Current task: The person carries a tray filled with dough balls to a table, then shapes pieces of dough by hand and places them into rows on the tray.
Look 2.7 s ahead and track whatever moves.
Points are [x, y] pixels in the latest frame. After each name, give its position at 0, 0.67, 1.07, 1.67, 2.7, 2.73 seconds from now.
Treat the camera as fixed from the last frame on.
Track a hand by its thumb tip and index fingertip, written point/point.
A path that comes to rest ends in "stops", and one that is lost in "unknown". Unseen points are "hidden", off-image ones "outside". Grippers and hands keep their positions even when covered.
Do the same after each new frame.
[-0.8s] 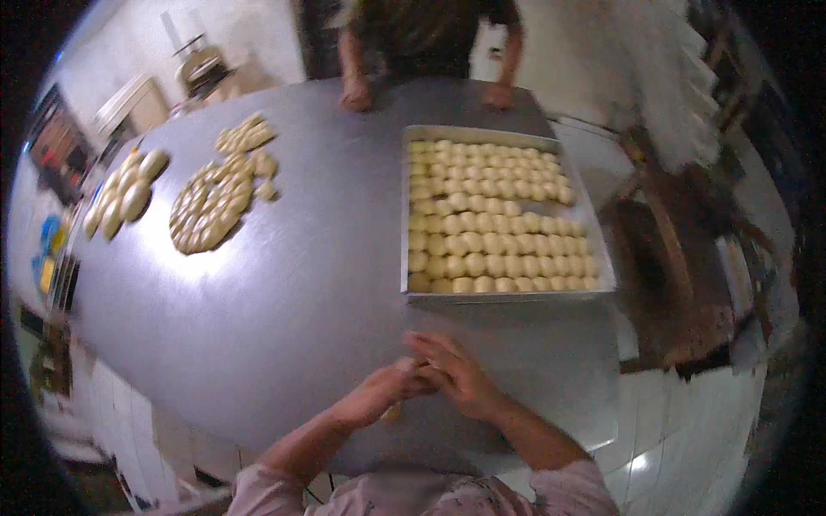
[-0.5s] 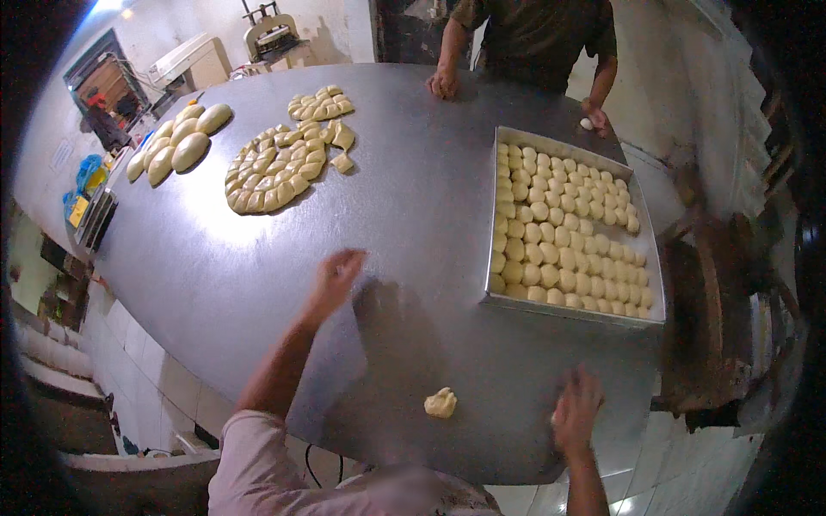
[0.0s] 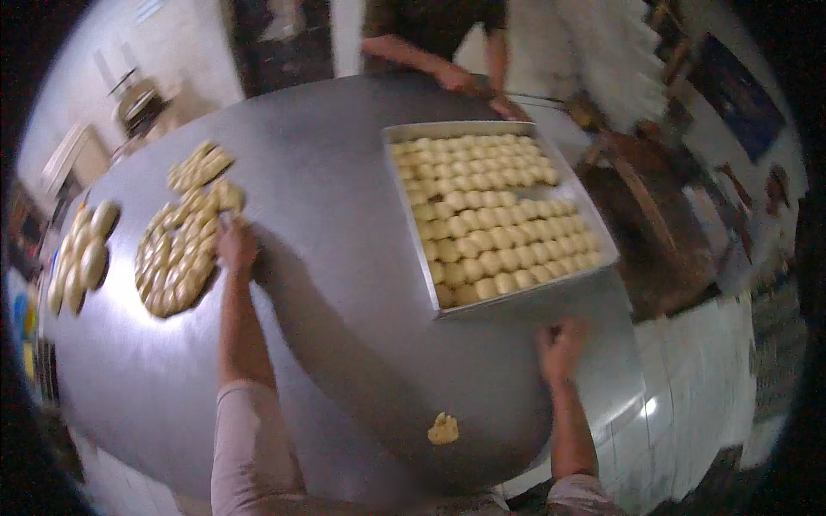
round dough ball: [582, 367] [614, 329] [593, 177] [561, 181] stops
small dough piece: [227, 222] [273, 336] [354, 426] hidden [573, 369] [576, 367]
left hand: [245, 233]/[239, 220] [285, 325]/[276, 332] [342, 415]/[330, 418] [286, 337]/[284, 328] [260, 373]/[259, 349] [263, 378]/[259, 353]
right hand: [546, 334]/[554, 330] [616, 332]/[613, 320] [593, 177]/[599, 165] [546, 392]/[542, 375] [556, 358]/[562, 349] [566, 356]/[572, 346]

